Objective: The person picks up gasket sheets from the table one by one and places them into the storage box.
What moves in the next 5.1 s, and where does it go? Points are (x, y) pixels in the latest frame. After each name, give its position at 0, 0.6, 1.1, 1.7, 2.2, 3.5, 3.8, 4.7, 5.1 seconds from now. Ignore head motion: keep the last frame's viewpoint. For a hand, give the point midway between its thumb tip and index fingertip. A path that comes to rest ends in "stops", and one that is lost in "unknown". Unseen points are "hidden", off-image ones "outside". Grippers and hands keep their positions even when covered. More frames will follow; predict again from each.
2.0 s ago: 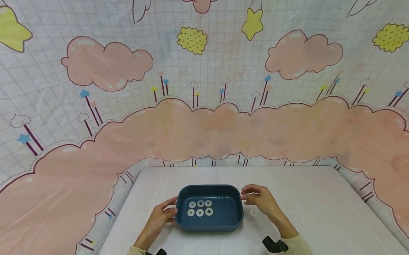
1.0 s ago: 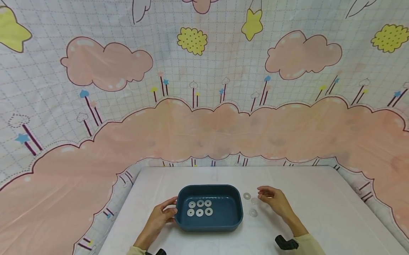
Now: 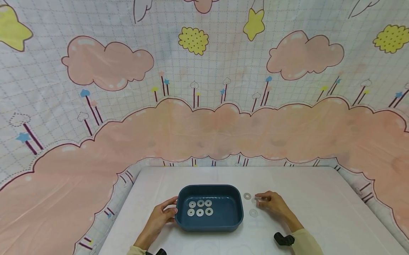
silver metal washer: (255, 201) (255, 202) (257, 202) (259, 202) (259, 199) (239, 194) (233, 194) (212, 201) (203, 204)
right hand: (252, 200) (252, 202) (255, 201) (256, 200) (256, 196) (236, 191) (230, 191) (208, 198) (200, 201)

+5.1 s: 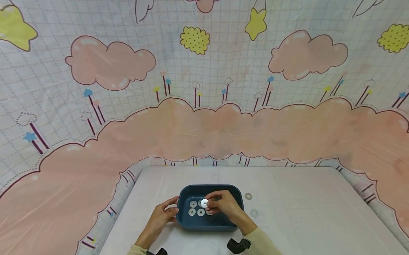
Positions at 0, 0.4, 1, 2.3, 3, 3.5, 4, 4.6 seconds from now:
silver metal washer: (205, 203) (198, 207) (192, 214) (191, 221) stops
right hand: (201, 201) (195, 204) (189, 212) (190, 212) (203, 195) (218, 189) (236, 187) (248, 186)

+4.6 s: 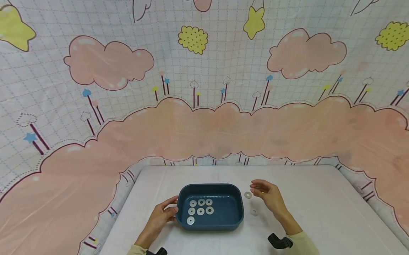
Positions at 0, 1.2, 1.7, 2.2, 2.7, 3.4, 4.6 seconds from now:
right hand: (247, 186) (246, 191) (245, 194) (245, 195) (247, 194) (250, 195) (243, 188)

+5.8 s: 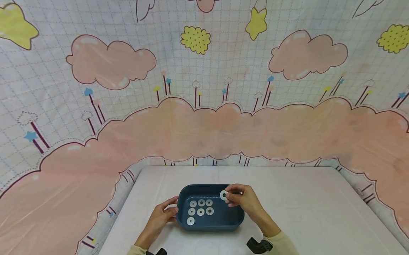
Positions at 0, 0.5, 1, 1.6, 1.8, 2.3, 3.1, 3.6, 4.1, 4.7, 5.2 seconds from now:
silver metal washer: (224, 196) (213, 200) (207, 206) (202, 216) (202, 217) (202, 221) stops
right hand: (221, 193) (210, 198) (204, 204) (200, 214) (200, 215) (200, 217) (204, 204) (216, 193) (232, 189) (248, 190) (254, 193)

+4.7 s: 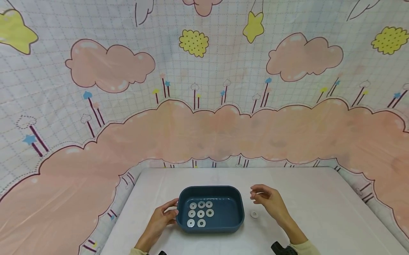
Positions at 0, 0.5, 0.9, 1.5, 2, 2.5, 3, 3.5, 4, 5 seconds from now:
silver metal washer: (254, 214) (254, 214) (254, 214) (254, 214) (254, 214) (254, 214) (257, 214) (259, 212) (258, 206) (242, 195)
right hand: (247, 191) (253, 194) (254, 197) (252, 206) (251, 212) (250, 214) (253, 213) (256, 209) (254, 204) (238, 193)

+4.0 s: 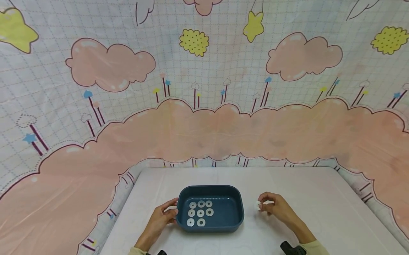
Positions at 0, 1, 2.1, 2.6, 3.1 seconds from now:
silver metal washer: (258, 205) (241, 194) (218, 200) (213, 208) (211, 216)
right hand: (254, 203) (238, 193) (215, 197) (210, 204) (208, 213)

